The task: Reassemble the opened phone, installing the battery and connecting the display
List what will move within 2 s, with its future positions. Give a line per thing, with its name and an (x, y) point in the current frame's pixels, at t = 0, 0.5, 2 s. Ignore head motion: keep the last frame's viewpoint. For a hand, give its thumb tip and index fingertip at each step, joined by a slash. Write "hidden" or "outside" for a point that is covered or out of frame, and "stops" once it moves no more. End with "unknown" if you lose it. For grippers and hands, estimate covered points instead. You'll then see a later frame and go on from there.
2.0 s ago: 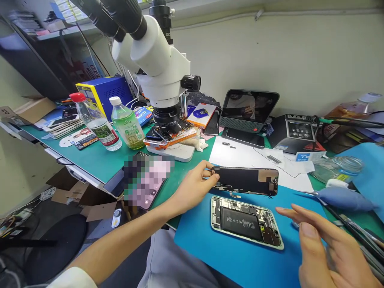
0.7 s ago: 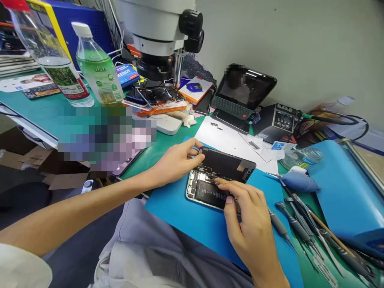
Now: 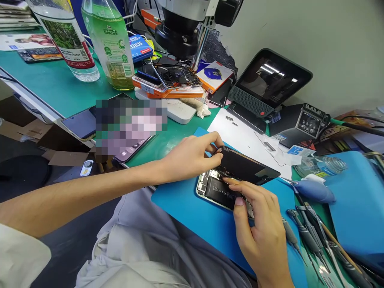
right hand: (238, 197)/(231, 187) (237, 196)/(230, 185) (232, 196)/(222, 187)

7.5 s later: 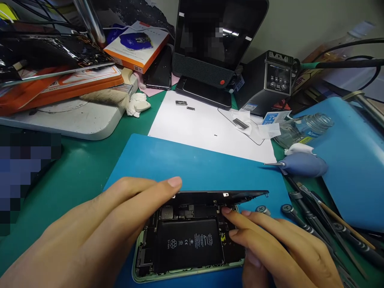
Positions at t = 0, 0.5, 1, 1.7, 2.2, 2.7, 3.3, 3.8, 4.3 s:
black phone display panel: hidden hidden (211, 198) (199, 189) (198, 187) (201, 184) (199, 188) (203, 196) (210, 204)
opened phone body with battery: (189, 243) (189, 243) (189, 243) (189, 243) (189, 243) (189, 243) (189, 243) (197, 245) (202, 265)
small clear glass jar: (305, 130) (305, 130) (305, 130) (305, 130) (305, 130) (305, 130) (303, 133) (339, 110) (202, 141)

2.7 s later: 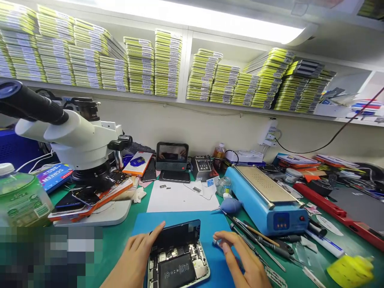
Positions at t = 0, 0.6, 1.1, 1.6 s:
small clear glass jar: (224, 186) (223, 187) (220, 177) (173, 206)
left hand: (154, 276)/(158, 222) outside/(158, 224) outside/(162, 223) (161, 277)/(163, 222)

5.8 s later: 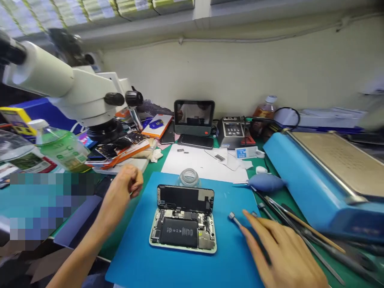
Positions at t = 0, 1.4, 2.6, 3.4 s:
left hand: (134, 165)/(134, 185) (135, 195)/(131, 218) (154, 225)/(153, 220) (157, 235)/(162, 222)

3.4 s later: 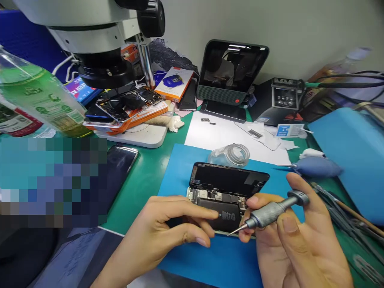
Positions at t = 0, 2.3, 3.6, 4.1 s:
gray precision screwdriver: (269, 214) (352, 223) (339, 240) (339, 240)
left hand: (211, 232)/(222, 221) (180, 199)/(167, 237) (211, 127)/(209, 119) (202, 133)/(203, 124)
right hand: (285, 206)/(291, 175) (324, 212)/(329, 189) (351, 235)/(320, 205) (353, 232)/(322, 205)

